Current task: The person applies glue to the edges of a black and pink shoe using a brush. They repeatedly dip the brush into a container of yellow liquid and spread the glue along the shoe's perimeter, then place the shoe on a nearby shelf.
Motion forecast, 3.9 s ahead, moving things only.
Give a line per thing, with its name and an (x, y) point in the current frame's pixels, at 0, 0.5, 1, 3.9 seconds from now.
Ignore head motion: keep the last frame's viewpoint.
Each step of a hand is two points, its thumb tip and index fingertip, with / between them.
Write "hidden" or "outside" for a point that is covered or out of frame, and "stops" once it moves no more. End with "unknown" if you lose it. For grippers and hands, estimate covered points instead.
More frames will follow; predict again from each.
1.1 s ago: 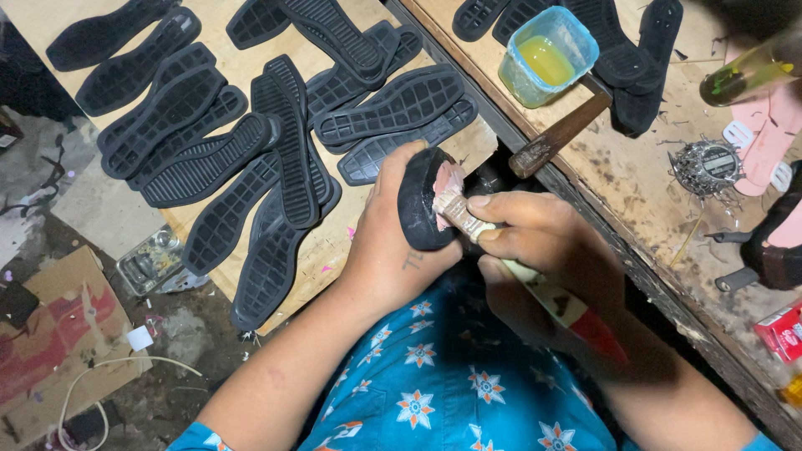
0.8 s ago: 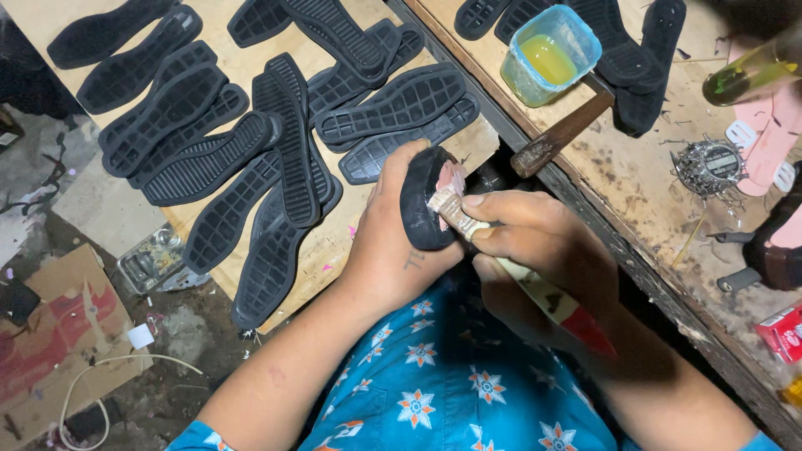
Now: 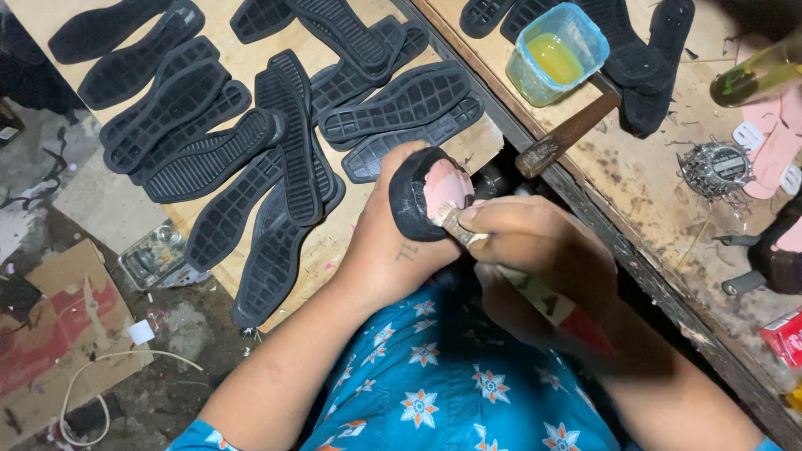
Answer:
black and pink shoe: (427, 194) (312, 179) (317, 172) (278, 135)
glue brush with cream and red handle: (526, 283) (462, 157) (432, 147) (418, 125)
left hand: (471, 235)/(441, 155) (308, 187)/(307, 165) (301, 168)/(263, 160) (300, 415)/(168, 378)
right hand: (490, 260)/(494, 245) (451, 174)/(464, 152) (435, 169)/(441, 142) (587, 233)/(619, 186)

